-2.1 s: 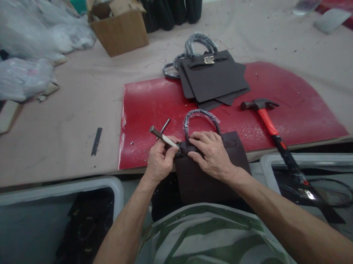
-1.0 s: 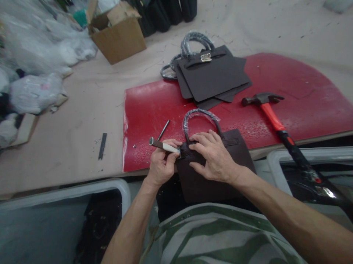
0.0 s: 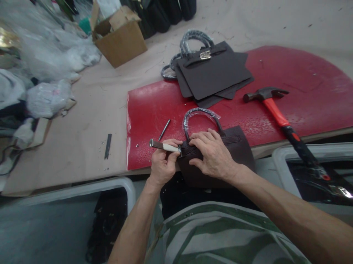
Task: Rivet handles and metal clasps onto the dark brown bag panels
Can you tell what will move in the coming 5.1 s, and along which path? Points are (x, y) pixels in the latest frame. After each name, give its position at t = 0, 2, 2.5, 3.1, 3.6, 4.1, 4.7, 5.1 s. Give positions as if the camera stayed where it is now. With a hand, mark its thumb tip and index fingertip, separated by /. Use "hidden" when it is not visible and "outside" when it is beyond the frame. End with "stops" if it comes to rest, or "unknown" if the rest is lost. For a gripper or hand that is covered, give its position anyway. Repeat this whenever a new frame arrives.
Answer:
dark brown bag panel with handle: (215, 160) (220, 170) (220, 170) (220, 170) (220, 170) (220, 168) (214, 161) (216, 162)
claw hammer with orange and black handle: (284, 123) (280, 121) outside (255, 143) (277, 121) (281, 127) stops
silver metal punch tool: (165, 147) (180, 143) (182, 140) (186, 143) (178, 147) (175, 151) (161, 152) (218, 135)
left hand: (178, 150)/(179, 148) (184, 153)/(188, 147) (185, 152)/(188, 148) (185, 152)/(190, 148) (183, 152)/(186, 149) (184, 153)/(185, 152) (181, 153)/(182, 149) (232, 140)/(231, 137)
right hand: (191, 159)/(190, 147) (277, 126)/(292, 126) (344, 108)/(316, 127) (268, 157)/(290, 173) (268, 127)/(264, 118) (232, 153)/(231, 128) (231, 153)/(231, 131) (229, 154)/(231, 132)

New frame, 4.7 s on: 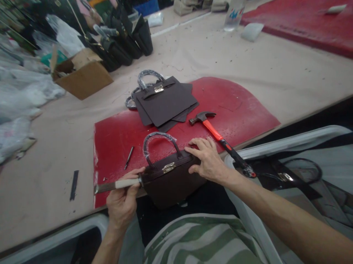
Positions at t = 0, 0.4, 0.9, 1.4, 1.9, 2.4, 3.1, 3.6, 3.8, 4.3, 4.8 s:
dark brown bag panel with handle: (174, 178) (176, 179) (176, 179) (178, 179) (179, 180) (177, 177) (179, 181) (180, 187) stops
claw hammer with orange and black handle: (219, 139) (219, 139) (219, 139) (219, 139) (219, 139) (219, 139) (219, 139) (224, 138) (228, 144) (246, 163) (253, 141)
silver metal punch tool: (117, 185) (167, 158) (173, 151) (174, 165) (178, 169) (178, 171) (181, 157) (185, 153) (187, 151) stops
left hand: (139, 181)/(139, 177) (178, 161)/(178, 158) (182, 155)/(182, 150) (184, 163)/(184, 159) (185, 164)/(186, 161) (186, 165)/(186, 162) (186, 158)/(189, 156) (187, 158)/(190, 154) (187, 158)/(191, 154) stops

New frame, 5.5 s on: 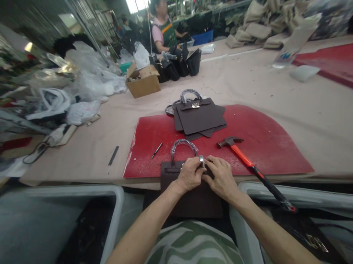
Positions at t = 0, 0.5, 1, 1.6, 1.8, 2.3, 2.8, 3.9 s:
silver metal punch tool: (202, 161) (130, 144) (124, 149) (123, 155) stops
left hand: (204, 167)/(206, 164) (135, 150)/(135, 154) (133, 154)/(135, 155) (168, 168)/(168, 171) (165, 166)/(166, 170) (169, 167)/(169, 168) (169, 168)/(172, 164) (131, 150)/(133, 152)
right hand: (204, 173)/(202, 161) (203, 171)/(203, 161) (203, 169)/(201, 161) (202, 168)/(202, 169) (202, 165)/(202, 169) (200, 167)/(199, 164) (199, 164)/(195, 155) (186, 172)/(187, 160)

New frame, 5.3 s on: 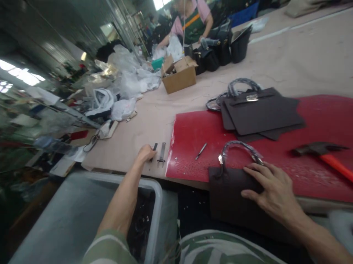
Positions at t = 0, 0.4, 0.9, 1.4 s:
flat dark steel chisel: (154, 149) (152, 148) (222, 173) (232, 179)
left hand: (155, 152)/(152, 154) (155, 149)/(154, 152) (225, 177)/(220, 170) (232, 181)/(234, 176)

